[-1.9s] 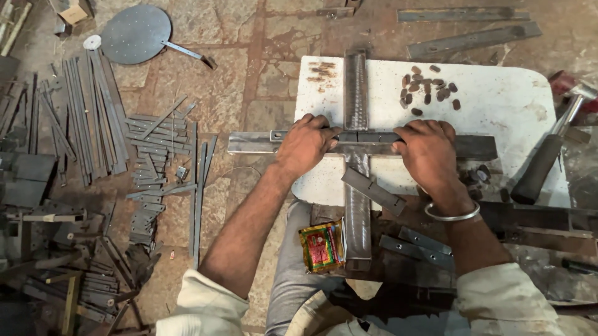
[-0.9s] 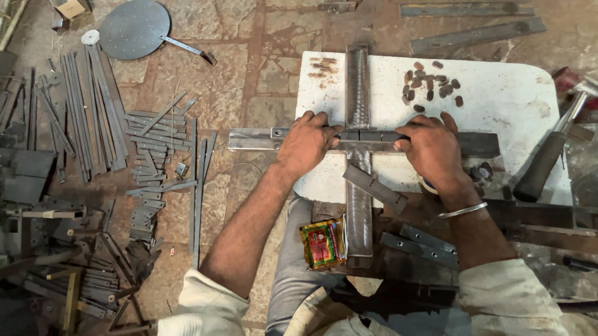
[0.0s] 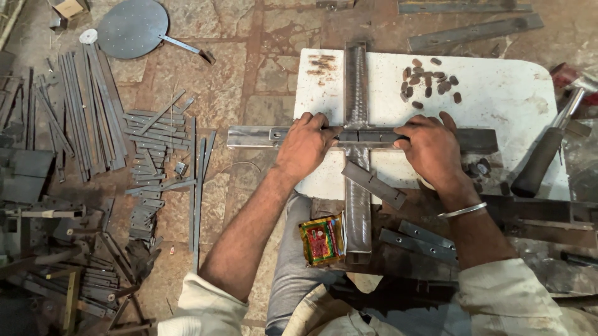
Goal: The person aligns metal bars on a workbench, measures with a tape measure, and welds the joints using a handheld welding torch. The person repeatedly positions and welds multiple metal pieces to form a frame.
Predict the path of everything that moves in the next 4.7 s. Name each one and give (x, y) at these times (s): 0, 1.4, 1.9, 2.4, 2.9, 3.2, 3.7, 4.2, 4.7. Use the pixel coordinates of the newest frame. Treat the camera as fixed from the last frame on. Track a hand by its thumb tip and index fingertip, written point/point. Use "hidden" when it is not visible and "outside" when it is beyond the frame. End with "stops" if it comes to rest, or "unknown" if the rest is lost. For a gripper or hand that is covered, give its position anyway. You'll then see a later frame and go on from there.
left hand: (334, 143)/(339, 130) (335, 145)/(338, 133) (334, 149)/(339, 134) (334, 157)/(340, 135) (330, 151)/(340, 133) (329, 150)/(340, 128) (338, 151)/(338, 128) stops
right hand: (395, 145)/(396, 133) (394, 144)/(395, 135) (396, 151)/(398, 138) (398, 160)/(400, 136) (398, 159)/(400, 133) (399, 153)/(400, 130) stops

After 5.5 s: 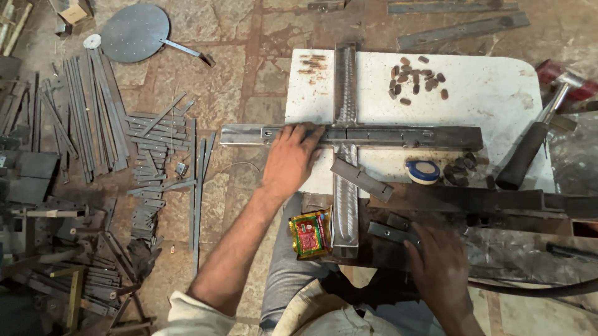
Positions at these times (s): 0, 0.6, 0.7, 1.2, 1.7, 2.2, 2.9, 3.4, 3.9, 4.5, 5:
colorful foil snack packet: (311, 233) (311, 233) (311, 233) (311, 233) (311, 233) (311, 233) (311, 233) (311, 233) (311, 233) (311, 233) (321, 224)
left hand: (321, 152)/(322, 127) (309, 189)/(307, 170) (309, 190)/(308, 170) (331, 154)/(330, 135) (334, 147)/(334, 130) (333, 147)/(333, 125) (317, 162)/(326, 135) (318, 161)/(319, 136) (330, 167)/(332, 143) (326, 168)/(325, 157) (310, 224)/(293, 208)
right hand: (408, 243)/(416, 225) (368, 195)/(369, 169) (364, 196)/(367, 169) (383, 216)/(396, 193) (413, 250)/(425, 232) (407, 237)/(418, 216) (398, 230)/(408, 209) (414, 179)/(426, 158) (398, 182)/(406, 166) (439, 170)/(454, 159) (417, 210)/(429, 191)

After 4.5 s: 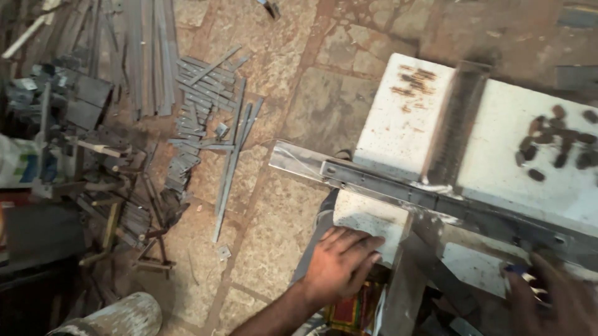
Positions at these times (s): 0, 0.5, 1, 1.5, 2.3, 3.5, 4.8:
colorful foil snack packet: (348, 308) (350, 305) (353, 331) outside (395, 301) outside hidden
left hand: (376, 256)/(379, 242) (339, 319)/(324, 287) outside/(321, 331) outside (387, 315)/(389, 306) outside outside
right hand: (518, 278)/(543, 269) outside outside outside (414, 304)/(416, 306) outside unknown

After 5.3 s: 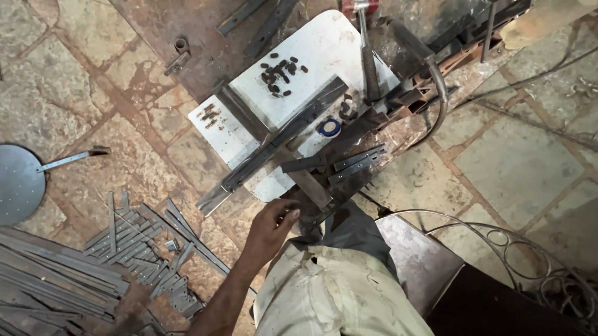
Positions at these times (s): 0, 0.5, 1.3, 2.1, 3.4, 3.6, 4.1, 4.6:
left hand: (297, 213)/(297, 204) (304, 205)/(300, 200) (312, 197)/(307, 194) (290, 167)/(289, 166) (299, 151)/(286, 145) (297, 150)/(283, 142) (295, 146)/(279, 137) (301, 143)/(281, 136)

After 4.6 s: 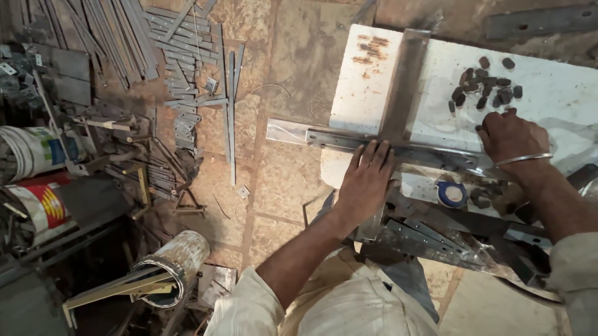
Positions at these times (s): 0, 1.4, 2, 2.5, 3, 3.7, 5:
right hand: (478, 132)/(488, 131) (432, 147)/(437, 142) (450, 151)/(449, 146) (447, 151)/(447, 146) stops

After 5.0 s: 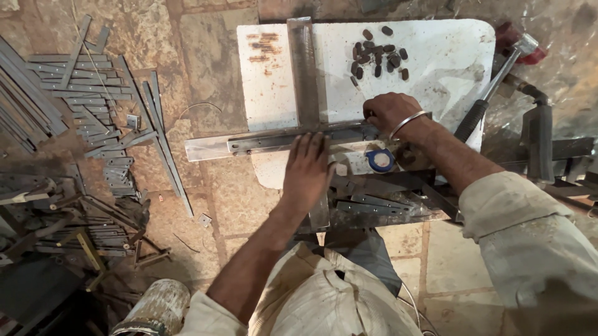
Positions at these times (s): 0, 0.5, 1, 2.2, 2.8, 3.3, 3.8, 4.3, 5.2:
left hand: (336, 161)/(325, 135) (358, 152)/(358, 126) (355, 155)/(356, 130) (360, 153)/(359, 126) stops
right hand: (369, 119)/(369, 116) (371, 119)/(368, 116) (372, 119)/(372, 117) (369, 120)/(369, 117) (368, 119)/(368, 116) (369, 118)/(367, 115) (370, 119)/(368, 117) (377, 113)/(375, 105) (369, 125)/(366, 123)

